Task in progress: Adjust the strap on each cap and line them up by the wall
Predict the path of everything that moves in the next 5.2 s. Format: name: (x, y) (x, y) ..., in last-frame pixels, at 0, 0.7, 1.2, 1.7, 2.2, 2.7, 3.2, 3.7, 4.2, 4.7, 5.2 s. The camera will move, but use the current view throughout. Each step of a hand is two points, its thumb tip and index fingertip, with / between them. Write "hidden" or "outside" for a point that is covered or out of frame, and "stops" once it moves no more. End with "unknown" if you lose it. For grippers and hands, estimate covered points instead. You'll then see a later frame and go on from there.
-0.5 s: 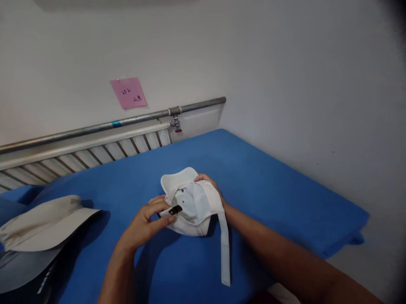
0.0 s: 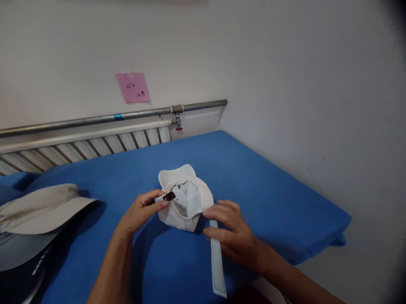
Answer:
white baseball cap with small dark pony logo: (184, 199) (178, 196) (180, 190) (180, 192) (181, 192) (182, 193) (184, 194) stops
right hand: (215, 237)/(204, 237) (181, 186)/(179, 187) (177, 195)/(176, 198) (180, 193)/(180, 193) (179, 196)/(180, 196) (178, 199)/(179, 198) (178, 200)/(178, 200) (175, 199)/(176, 200) stops

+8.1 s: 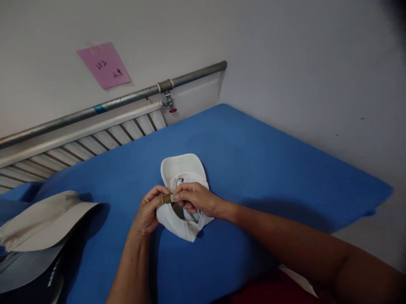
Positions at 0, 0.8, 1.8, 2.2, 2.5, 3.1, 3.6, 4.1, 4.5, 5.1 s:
white baseball cap with small dark pony logo: (183, 198) (183, 198) (185, 198) (186, 201) (186, 203) (186, 203) (187, 203) (186, 201) (186, 205) (186, 205)
left hand: (168, 194)/(167, 193) (171, 207)/(166, 196) (172, 199)/(168, 191) (172, 204)/(172, 196) (172, 207)/(171, 202) (175, 209)/(173, 203) (176, 211)/(174, 202) (166, 200)/(174, 194) (170, 214)/(175, 209) (174, 222)/(177, 214)
right hand: (174, 197)/(176, 198) (175, 195)/(179, 196) (176, 192)/(177, 195) (180, 201)/(178, 194) (184, 204)/(179, 195) (186, 208)/(180, 199) (186, 209)/(180, 200) (189, 200)/(184, 195) (186, 208)/(188, 208) (181, 210)/(187, 208)

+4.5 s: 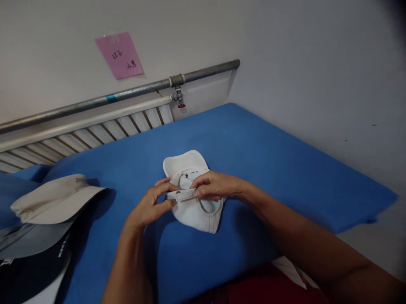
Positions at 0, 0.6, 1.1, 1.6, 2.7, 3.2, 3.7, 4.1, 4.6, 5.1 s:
left hand: (177, 201)/(181, 196) (180, 208)/(182, 202) (181, 205)/(183, 201) (183, 207)/(186, 205) (182, 188)/(183, 179) (186, 188)/(183, 181) (184, 188)/(180, 180) (185, 189)/(181, 182) (181, 191)/(182, 188) (190, 202)/(190, 203)
right hand: (193, 196)/(194, 197) (188, 198)/(193, 197) (186, 201)/(182, 192) (190, 205)/(190, 204) (190, 192)/(192, 191) (192, 190)/(193, 195) (193, 191)/(188, 192) (188, 195)/(184, 190) (195, 193)/(193, 192) (199, 196)/(196, 191)

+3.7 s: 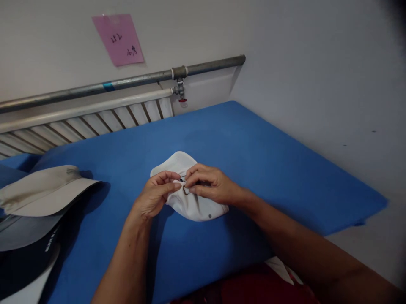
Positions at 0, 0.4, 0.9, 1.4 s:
left hand: (183, 185)/(179, 177) (183, 186)/(179, 178) (179, 187)/(180, 185) (188, 200)/(187, 200)

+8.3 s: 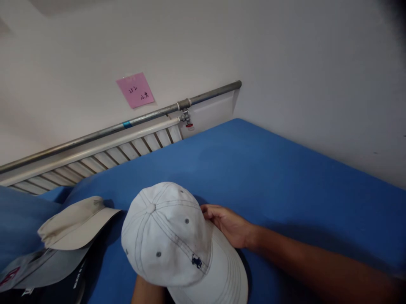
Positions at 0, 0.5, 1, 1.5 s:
white baseball cap with small dark pony logo: (181, 245) (182, 245) (192, 217) (195, 203)
right hand: (206, 218)/(198, 214) (205, 218)/(199, 213) (206, 201)/(204, 198) (211, 190)/(208, 187)

